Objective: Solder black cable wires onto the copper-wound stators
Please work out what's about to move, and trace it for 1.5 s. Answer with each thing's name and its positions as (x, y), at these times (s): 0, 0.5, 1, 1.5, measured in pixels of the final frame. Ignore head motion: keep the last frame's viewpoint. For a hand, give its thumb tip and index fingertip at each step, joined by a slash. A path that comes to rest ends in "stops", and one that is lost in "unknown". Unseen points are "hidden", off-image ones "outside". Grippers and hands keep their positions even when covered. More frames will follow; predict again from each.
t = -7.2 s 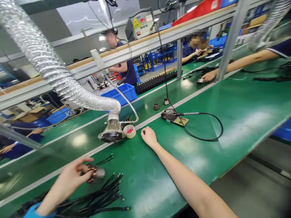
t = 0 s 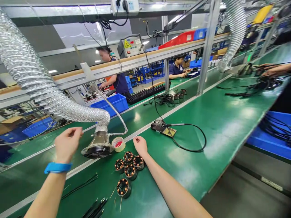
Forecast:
left hand: (79, 132)/(79, 132) (97, 148)/(97, 144) unknown

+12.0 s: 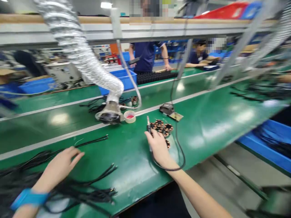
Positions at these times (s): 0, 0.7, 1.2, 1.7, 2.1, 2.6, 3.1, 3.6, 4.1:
copper-wound stator: hidden (131, 151) (131, 150) (131, 150) (124, 150) stops
soldering iron: (150, 132) (134, 150) (129, 151) (143, 155) (131, 151) (126, 147) stops
thin solder wire: hidden (74, 125) (86, 144) (106, 141) (89, 142) (90, 137) (93, 140) (87, 138) (92, 141)
left hand: (83, 155)/(81, 157) (84, 136)/(81, 141) (110, 144)/(115, 145) (129, 155)/(131, 153) (116, 145)/(117, 144) (114, 144)/(114, 148) (115, 152)/(116, 152) (110, 143)/(111, 148) (115, 150)/(116, 152)
right hand: (151, 138)/(145, 134) (131, 156)/(126, 150) (129, 152)/(121, 148) (137, 155)/(134, 149) (122, 159)/(124, 146) (121, 155)/(118, 147) (122, 154)/(119, 145) (122, 153)/(120, 146) (120, 153)/(119, 145)

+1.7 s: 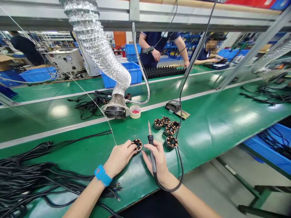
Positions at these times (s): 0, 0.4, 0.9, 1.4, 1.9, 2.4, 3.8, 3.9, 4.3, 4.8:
copper-wound stator: (137, 145) (130, 146) (128, 145) (127, 145) (128, 144) (127, 144) (129, 137) (128, 138) (127, 138) (125, 140)
soldering iron: (152, 151) (139, 147) (134, 143) (135, 142) (135, 141) (134, 140) (137, 136) (136, 137) (133, 136) (127, 136)
thin solder wire: (113, 136) (96, 135) (97, 130) (99, 133) (93, 131) (98, 135) (98, 129) (99, 132) (100, 129) (100, 127)
black cable: hidden hidden hidden hidden hidden (109, 166) (119, 147) (121, 151) (118, 148) (114, 142)
left hand: (137, 151)/(138, 148) (123, 140)/(124, 139) (122, 139)/(121, 143) (122, 147)/(122, 146) (117, 137)/(117, 143) (122, 145)/(122, 147) (115, 149)/(114, 150) (119, 154)/(118, 156) (116, 150)/(114, 153) (115, 144)/(117, 142)
right hand: (145, 151)/(143, 145) (129, 155)/(132, 142) (129, 150)/(126, 142) (129, 149)/(127, 141) (130, 148)/(128, 141) (127, 148)/(126, 140) (127, 140)/(130, 132) (128, 140)/(130, 133) (127, 142)/(126, 134) (119, 139)/(118, 134)

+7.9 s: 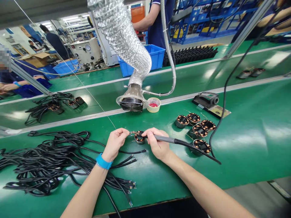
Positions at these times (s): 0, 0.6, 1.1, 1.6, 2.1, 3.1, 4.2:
soldering iron: (159, 138) (162, 137) (162, 138) (162, 138) (157, 138) (140, 137) (143, 134)
right hand: (148, 131)/(142, 137) (151, 130)/(144, 136) (151, 131)/(144, 136) (152, 131)/(144, 136) (148, 131)/(141, 134) (136, 134)/(128, 130) (137, 135)/(132, 127)

